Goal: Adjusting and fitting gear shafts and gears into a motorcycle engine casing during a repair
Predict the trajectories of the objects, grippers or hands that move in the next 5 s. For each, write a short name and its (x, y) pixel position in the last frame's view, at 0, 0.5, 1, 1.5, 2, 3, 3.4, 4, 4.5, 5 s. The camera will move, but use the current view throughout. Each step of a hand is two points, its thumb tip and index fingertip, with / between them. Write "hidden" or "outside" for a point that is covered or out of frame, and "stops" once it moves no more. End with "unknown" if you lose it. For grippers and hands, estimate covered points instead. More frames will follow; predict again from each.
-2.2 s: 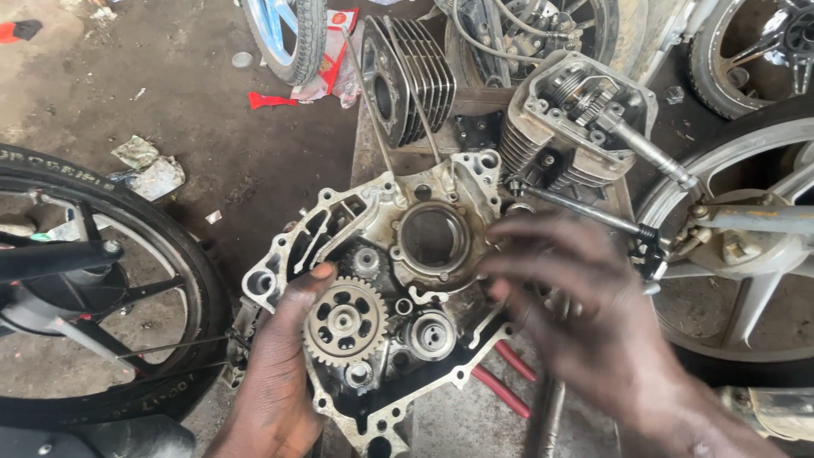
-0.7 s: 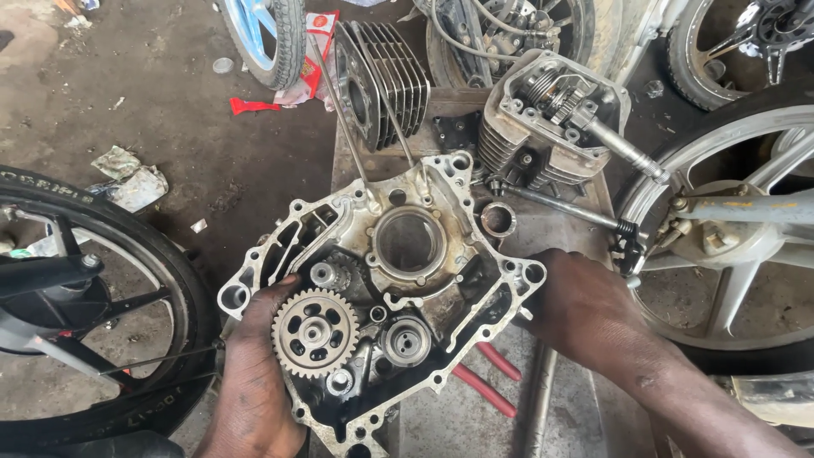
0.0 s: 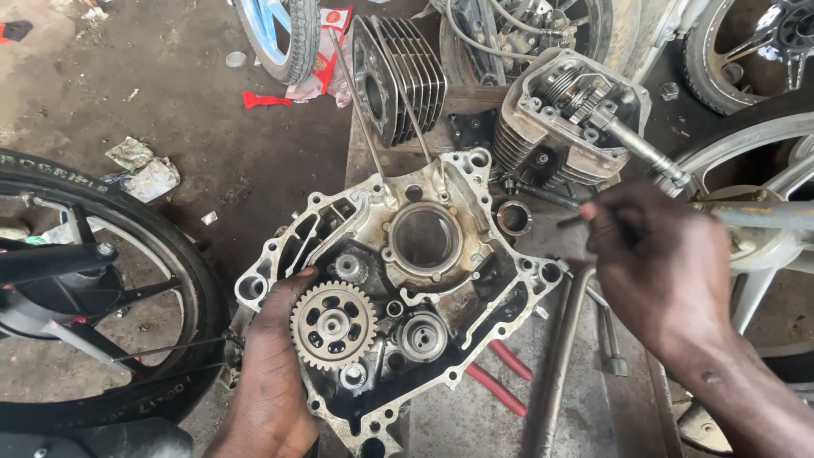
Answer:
short steel rod: (575, 220) (436, 303) (401, 307) (401, 302) (400, 306) hidden hidden hidden (388, 305) hidden
right hand: (529, 287)/(524, 206) (442, 353)/(438, 267) (412, 343)/(404, 253) (418, 330)/(411, 239) (420, 334)/(410, 245) (409, 345)/(399, 257) (380, 352)/(371, 278) (404, 344)/(396, 266) (407, 327)/(401, 263) (397, 315)/(397, 269)

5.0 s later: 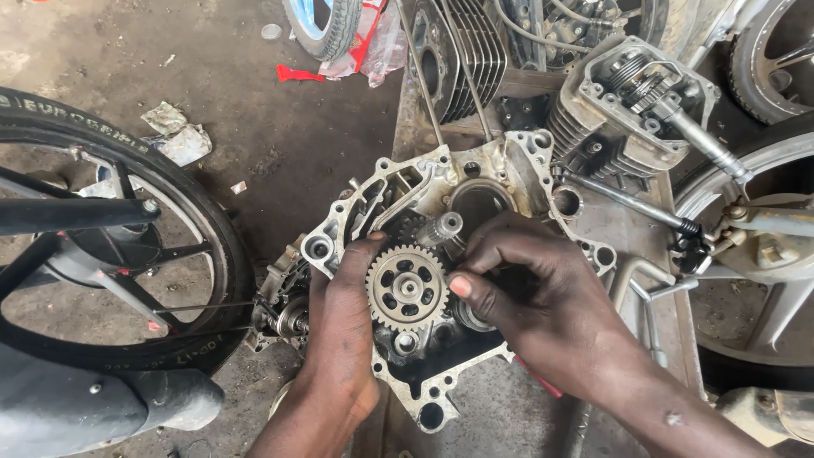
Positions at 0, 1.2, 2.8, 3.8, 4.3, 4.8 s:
L-shaped socket wrench: (621, 286) (621, 286) (621, 286) (621, 286) (699, 339) (669, 302)
Y-shaped socket wrench: (649, 296) (649, 296) (649, 296) (672, 277) (690, 298) (690, 298)
right hand: (458, 288)/(461, 243) (456, 285)/(463, 280) (484, 287)/(469, 273) (609, 213)/(585, 198) (600, 239)/(582, 222) (620, 333)/(596, 308)

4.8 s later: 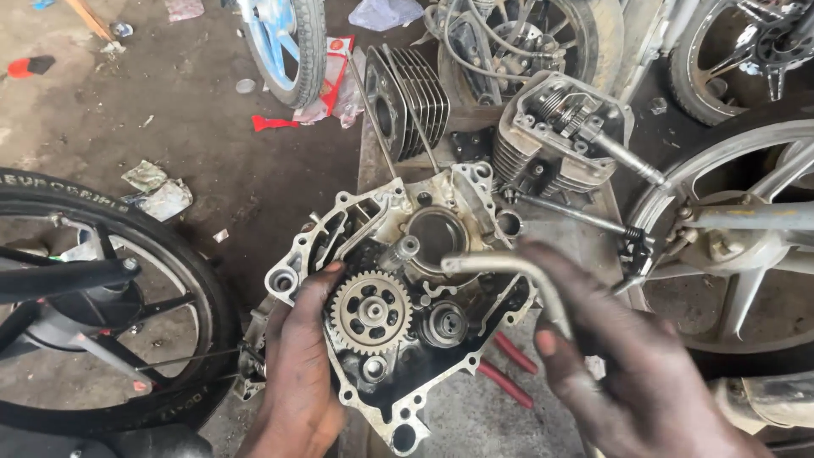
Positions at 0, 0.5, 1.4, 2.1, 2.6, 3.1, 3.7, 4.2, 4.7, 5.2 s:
L-shaped socket wrench: (555, 312) (502, 290) (502, 295) (497, 293) (477, 311) (479, 318) (513, 281) (543, 293) (588, 347) (557, 268)
right hand: (550, 342)/(529, 321) (523, 347)/(503, 324) (513, 339)/(498, 313) (497, 353)/(480, 323) (497, 339)/(483, 309) (515, 326)/(505, 297) (489, 362)/(478, 325) (527, 297)/(517, 266) (525, 246)/(519, 214) (535, 258)/(529, 228)

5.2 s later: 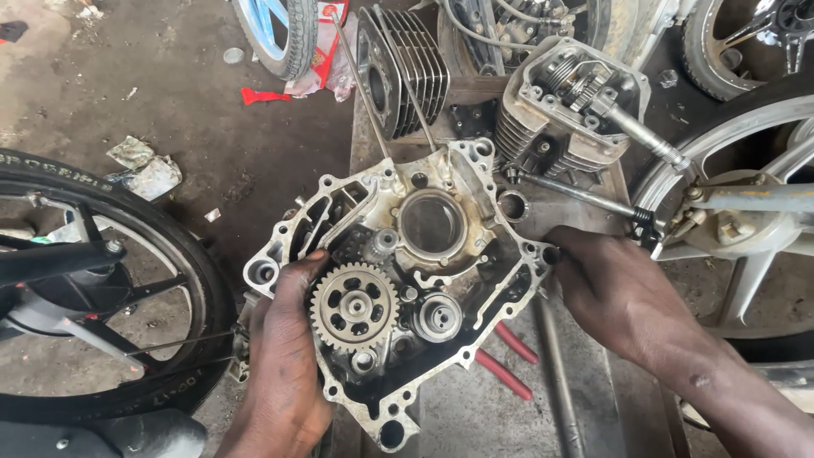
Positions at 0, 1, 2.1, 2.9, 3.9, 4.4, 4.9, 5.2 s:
right hand: (542, 239)/(536, 207) (473, 291)/(471, 255) (461, 302)/(458, 263) (456, 307)/(455, 264) (464, 252)/(466, 200) (473, 246)/(477, 193) (465, 284)/(469, 229) (463, 308)/(466, 258)

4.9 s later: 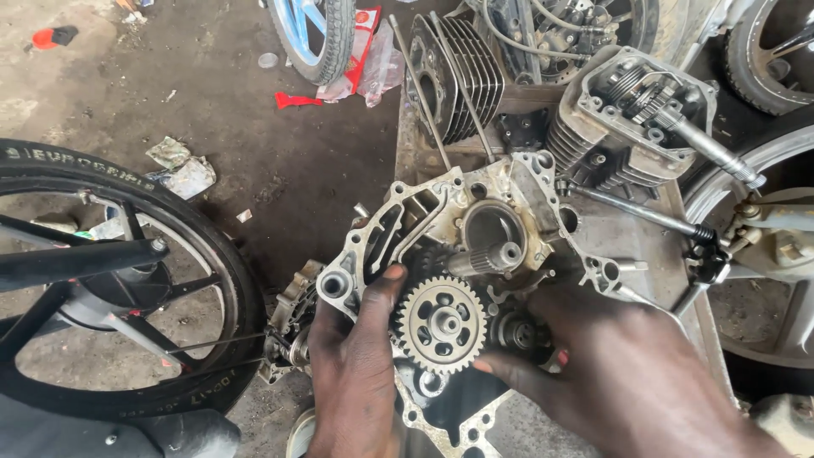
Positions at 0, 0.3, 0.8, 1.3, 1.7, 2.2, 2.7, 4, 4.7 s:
red-handled pliers: (567, 394) (567, 394) (567, 394) (567, 394) (567, 394) (567, 394) (567, 394) (567, 394) (558, 356)
right hand: (530, 301)/(535, 244) (521, 324)/(526, 272) (543, 277)/(552, 213) (531, 292)/(538, 230) (526, 289)/(534, 224) (544, 272)/(555, 204) (553, 277)/(563, 218) (547, 243)/(564, 190) (551, 369)/(544, 327)

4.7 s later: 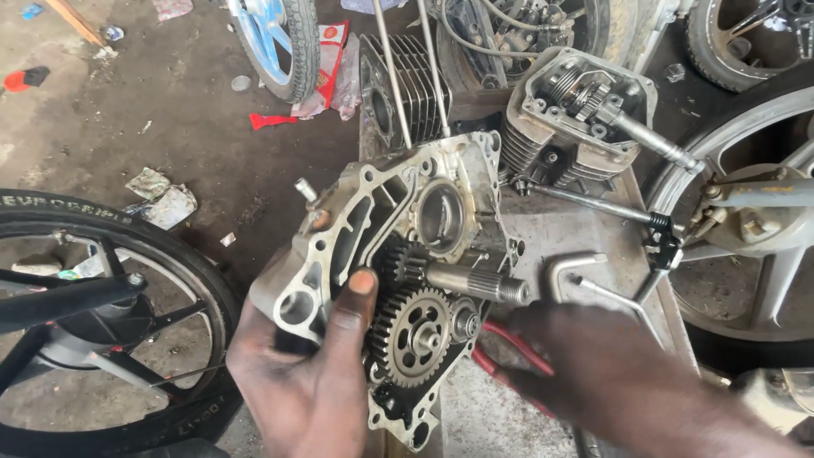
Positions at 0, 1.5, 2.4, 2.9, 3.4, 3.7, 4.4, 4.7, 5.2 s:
engine casing half with gears: (388, 280) (415, 276) (431, 256) (420, 230) (412, 234) (412, 234) (403, 237) stops
red-handled pliers: (506, 356) (504, 378) stops
left hand: (366, 279)/(323, 245) (400, 289)/(349, 245) (263, 337)/(342, 230) (354, 255)/(340, 173) (353, 271)/(349, 209) (353, 271)/(350, 208) (290, 260)/(342, 227) (297, 249)/(327, 244) (362, 296)/(364, 331)
right hand: (510, 368)/(504, 327) (553, 319)/(535, 241) (597, 218)/(524, 192) (559, 220)/(511, 186) (523, 278)/(518, 271) (517, 278)/(524, 272) (507, 279)/(516, 283) (510, 279)/(518, 285) (514, 282)/(525, 287)

